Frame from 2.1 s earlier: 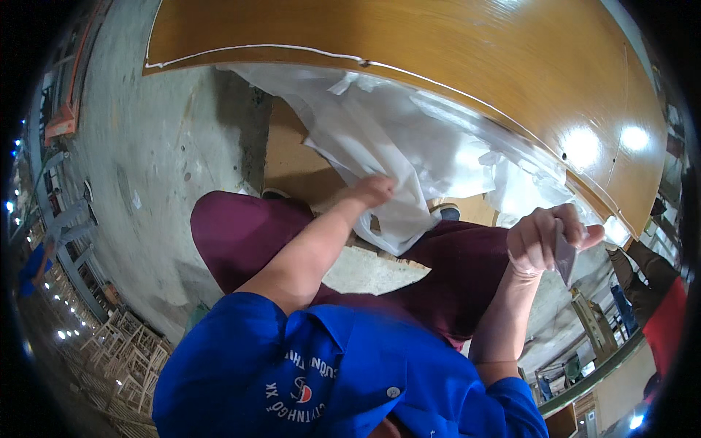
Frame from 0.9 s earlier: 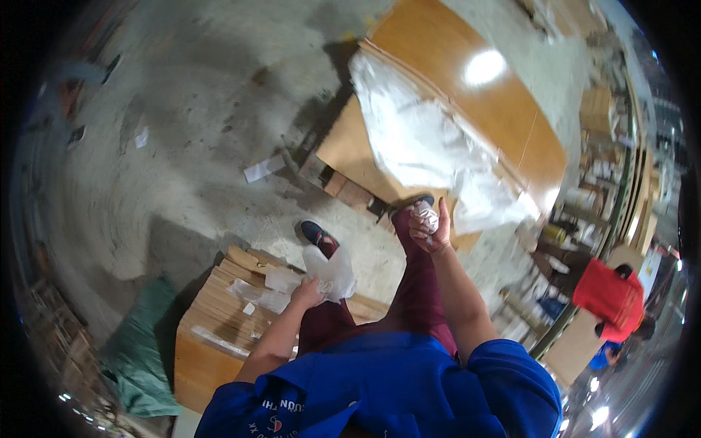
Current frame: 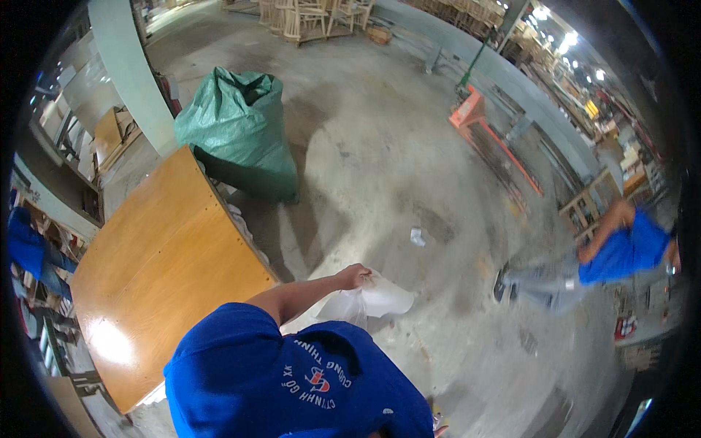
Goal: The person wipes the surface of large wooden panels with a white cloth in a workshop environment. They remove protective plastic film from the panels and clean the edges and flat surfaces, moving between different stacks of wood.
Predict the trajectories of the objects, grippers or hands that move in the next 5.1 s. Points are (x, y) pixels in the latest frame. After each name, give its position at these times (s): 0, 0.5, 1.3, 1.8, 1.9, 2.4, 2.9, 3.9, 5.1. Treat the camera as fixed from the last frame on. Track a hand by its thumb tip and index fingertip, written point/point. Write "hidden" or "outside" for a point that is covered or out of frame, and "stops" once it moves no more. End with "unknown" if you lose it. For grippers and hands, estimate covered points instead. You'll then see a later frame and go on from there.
white protective film sheet: (370, 299) (323, 225) (232, 165) (187, 70) (177, 63) (260, 136) (245, 102) hidden hidden
small crumpled white cloth-like pouch: (438, 420) (456, 210) (307, 86) (281, 96) (274, 88) (280, 45) (283, 45) (244, 224) (166, 406)
green woven sack: (241, 131) (241, 131) (241, 131) (242, 132) (236, 122) (230, 93) (228, 104) (212, 113) (212, 113)
left hand: (366, 280)/(372, 277) (301, 213)/(304, 206) (236, 149)/(235, 153) (187, 72)/(177, 70) (185, 73)/(177, 66) (285, 141)/(286, 143) (263, 107)/(265, 113) (391, 309)/(389, 311) (307, 431)/(308, 427)
right hand: (458, 409)/(444, 400) (463, 197)/(451, 190) (303, 81)/(291, 87) (276, 93)/(268, 99) (271, 84)/(262, 89) (281, 44)/(269, 44) (281, 42)/(268, 43) (235, 228)/(239, 243) (160, 407)/(169, 421)

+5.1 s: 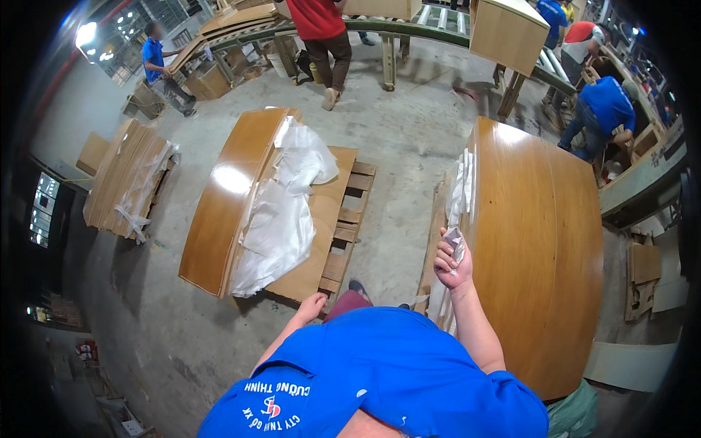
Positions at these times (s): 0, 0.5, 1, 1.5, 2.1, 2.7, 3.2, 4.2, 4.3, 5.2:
small crumpled white cloth-like pouch: (455, 244) (457, 190) (469, 174) (492, 116) (448, 66) (355, 29) (282, 32) (253, 27) (250, 25) (271, 17)
left hand: (327, 296)/(329, 295) (318, 214)/(317, 217) (361, 177)/(361, 180) (391, 131)/(391, 135) (367, 106)/(365, 111) (314, 80)/(313, 85) (291, 97)/(293, 103) (235, 76)/(237, 80) (232, 78)/(234, 81) (255, 18)/(257, 18)
right hand: (459, 233)/(444, 229) (473, 182)/(450, 170) (481, 172)/(469, 162) (498, 113)/(485, 104) (449, 64)/(446, 62) (358, 25)/(349, 28) (283, 29)/(278, 33) (254, 25)/(247, 29) (252, 23)/(245, 27) (273, 14)/(271, 15)

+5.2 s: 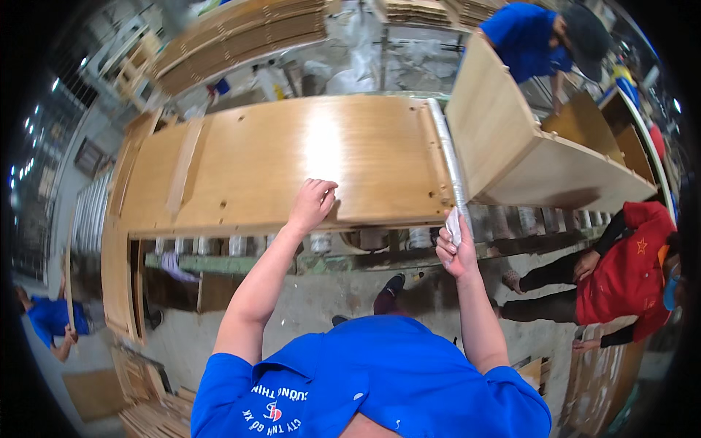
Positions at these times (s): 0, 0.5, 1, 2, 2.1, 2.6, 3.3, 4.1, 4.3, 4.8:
small crumpled white cloth-like pouch: (453, 226) (448, 130) (435, 115) (431, 117) (432, 119) (444, 170) (465, 179) (431, 102) (431, 103) (442, 132)
left hand: (332, 191)/(335, 186) (341, 170)/(342, 161) (332, 175)/(334, 164) (327, 175)/(329, 165) (327, 176)/(328, 165) (328, 173)/(329, 163) (329, 174)/(330, 164) stops
right hand: (463, 217)/(447, 213) (449, 121)/(448, 125) (432, 109)/(439, 111) (427, 114)/(432, 118) (427, 116)/(432, 121) (441, 167)/(445, 172) (467, 172)/(459, 171) (427, 97)/(434, 98) (427, 97)/(433, 97) (437, 126)/(442, 127)

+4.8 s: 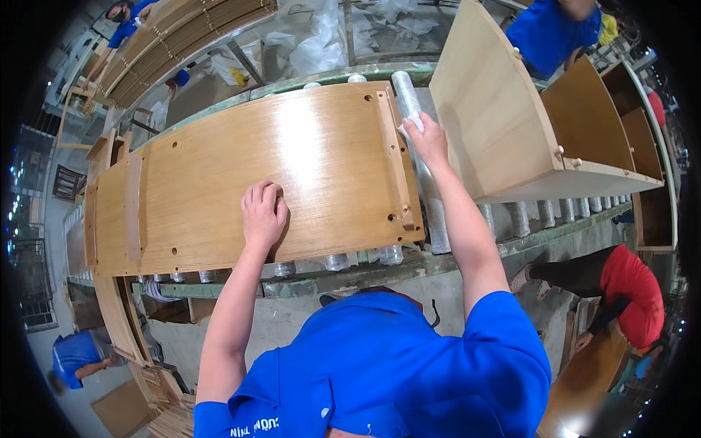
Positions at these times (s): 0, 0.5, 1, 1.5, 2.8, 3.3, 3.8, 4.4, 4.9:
small crumpled white cloth-like pouch: (412, 125) (417, 144) (431, 192) (444, 225) (145, 199) (143, 155) (145, 215) (149, 231) (152, 150)
left hand: (280, 200)/(279, 190) (279, 199)/(278, 188) (280, 197)/(278, 187) (287, 197)/(284, 186) (175, 347)/(175, 344) (147, 310)/(147, 307) (120, 277)/(120, 273) (121, 248)/(118, 242) (120, 250)/(118, 247)
right hand: (405, 120)/(413, 117) (410, 142)/(422, 137) (424, 190)/(431, 185) (435, 220)/(440, 213) (140, 194)/(145, 196) (137, 156)/(146, 148) (139, 217)/(148, 210) (143, 222)/(146, 218) (144, 151)/(156, 144)

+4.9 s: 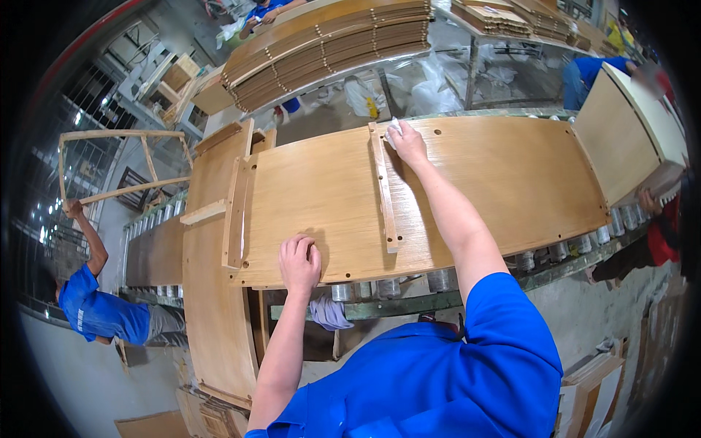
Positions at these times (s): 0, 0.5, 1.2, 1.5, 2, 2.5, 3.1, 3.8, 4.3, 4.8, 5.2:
small crumpled white cloth-like pouch: (393, 130) (392, 138) (416, 216) (419, 232) (422, 259) (403, 203) (220, 231) (234, 179) (238, 149) (243, 150) (238, 177)
left hand: (313, 247)/(311, 242) (313, 246)/(311, 242) (316, 243)/(314, 240) (318, 243)/(316, 240) (315, 246)/(313, 241) (324, 247)/(320, 242) (345, 254)/(338, 246) (348, 258)/(349, 251) (357, 266)/(351, 255) (349, 265)/(346, 258) (350, 263)/(347, 254)
right hand: (387, 127)/(394, 127) (389, 131)/(397, 132) (411, 211)/(416, 209) (415, 225)/(422, 224) (423, 253)/(426, 249) (405, 218)/(388, 195) (214, 235)/(223, 230) (227, 185)/(235, 172) (234, 156)/(241, 144) (236, 155)/(243, 142) (230, 185)/(239, 169)

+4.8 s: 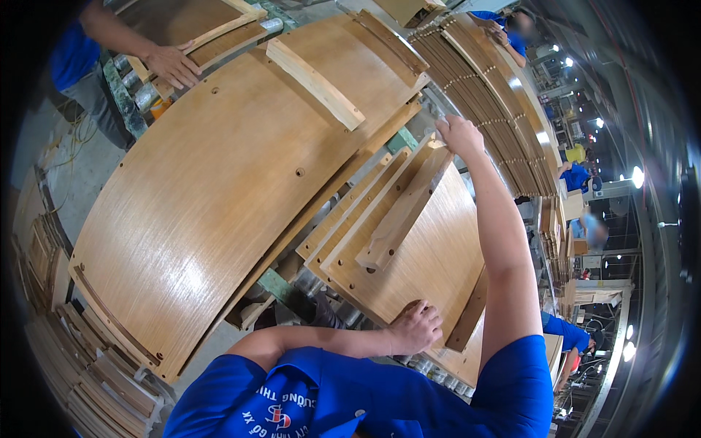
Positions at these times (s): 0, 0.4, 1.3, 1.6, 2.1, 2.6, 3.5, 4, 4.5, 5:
small crumpled white cloth-like pouch: (441, 126) (425, 149) (389, 198) (364, 230) (354, 246) (373, 276) (428, 332) (436, 347) (447, 361) (460, 374)
left hand: (431, 340)/(430, 331) (432, 339)/(431, 329) (431, 335)/(431, 324) (433, 333)/(433, 322) (432, 338)/(434, 329) (356, 340)/(358, 339) (369, 328)/(373, 324) (379, 316)/(384, 305) (363, 305)/(365, 288) (353, 289)/(352, 275)
right hand: (437, 123)/(445, 118) (418, 146)/(429, 140) (384, 200)/(391, 195) (358, 233)/(371, 230) (350, 254)/(363, 243) (367, 279)/(378, 267) (430, 328)/(430, 334) (440, 345)/(436, 349) (451, 359)/(446, 361) (465, 373)/(460, 372)

